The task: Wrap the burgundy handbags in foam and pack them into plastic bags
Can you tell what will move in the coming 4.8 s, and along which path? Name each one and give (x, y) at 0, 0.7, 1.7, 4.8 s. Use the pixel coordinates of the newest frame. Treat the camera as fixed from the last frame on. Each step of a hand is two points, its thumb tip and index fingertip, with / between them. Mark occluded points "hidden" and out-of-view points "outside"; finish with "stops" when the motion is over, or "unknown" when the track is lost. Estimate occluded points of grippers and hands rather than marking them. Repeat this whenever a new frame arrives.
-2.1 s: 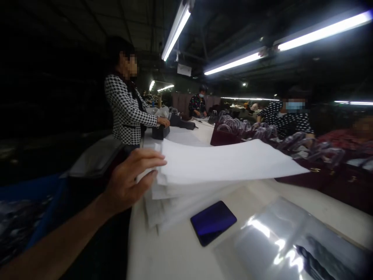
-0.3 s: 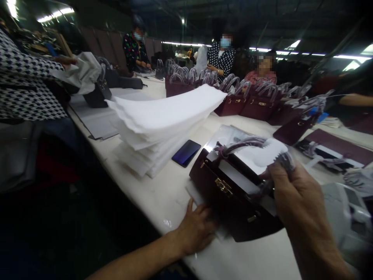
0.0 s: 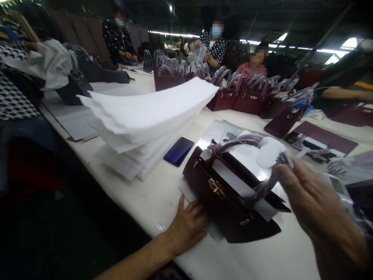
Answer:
burgundy handbag: (230, 194) (227, 167) (243, 204) (233, 193)
white foam sheet: (245, 156) (249, 148) (275, 151) (269, 141)
left hand: (207, 233)/(211, 218) (182, 138)/(185, 135) (235, 164)/(241, 155) (197, 198)/(197, 202)
right hand: (288, 164)/(272, 158) (273, 134)/(271, 135) (284, 154)/(272, 152) (258, 172)/(260, 170)

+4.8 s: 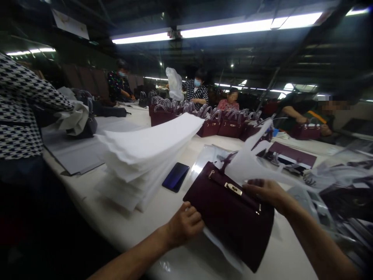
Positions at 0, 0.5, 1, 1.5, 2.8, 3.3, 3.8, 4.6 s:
burgundy handbag: (232, 214) (225, 206) (219, 196) (235, 189) (225, 197) (224, 195) (222, 194) (221, 197)
white foam sheet: (248, 162) (231, 157) (229, 159) (234, 175) (226, 193) (226, 192) (224, 190) (219, 192)
piece of clear tape: hidden hidden hidden hidden hidden hidden (352, 248) (244, 222)
left hand: (201, 221)/(200, 226) (219, 212)/(214, 206) (238, 150)/(235, 142) (256, 189)/(252, 190) (243, 233)/(248, 223) (240, 224)/(245, 221) (239, 222)/(244, 223) (238, 229)/(242, 222)
right hand: (247, 188)/(248, 186) (236, 178)/(237, 186) (225, 223)/(230, 216) (226, 209)/(227, 209) (279, 214)/(276, 205) (338, 213)/(341, 220) (356, 245)/(367, 256) (253, 217)/(246, 224)

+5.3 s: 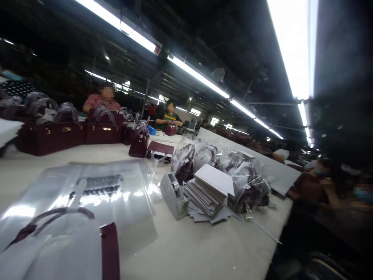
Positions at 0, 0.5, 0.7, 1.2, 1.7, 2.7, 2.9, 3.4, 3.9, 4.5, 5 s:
piece of clear tape: hidden hidden hidden hidden hidden hidden hidden (183, 193) (180, 227) hidden hidden

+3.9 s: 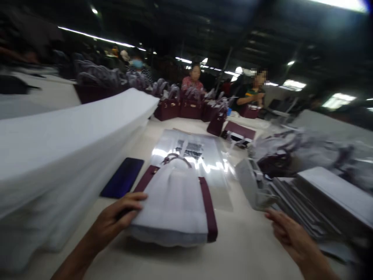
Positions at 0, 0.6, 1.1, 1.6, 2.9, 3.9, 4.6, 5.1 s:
burgundy handbag: hidden (180, 203) (184, 206) (178, 202) (194, 215) stops
white foam sheet: hidden (175, 199) (180, 203) (176, 201) (194, 211) stops
piece of clear tape: (266, 212) (125, 230) (124, 240) hidden hidden hidden hidden hidden
right hand: (267, 211)/(266, 213) (143, 219)/(144, 213) (142, 239)/(145, 238) (188, 219)/(189, 230) unknown

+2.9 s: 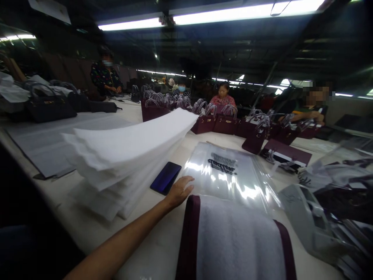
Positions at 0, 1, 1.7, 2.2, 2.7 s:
left hand: (191, 186)/(194, 180) (212, 196)/(216, 187) (219, 182)/(216, 185) (223, 182)/(222, 183) (228, 178)/(224, 182)

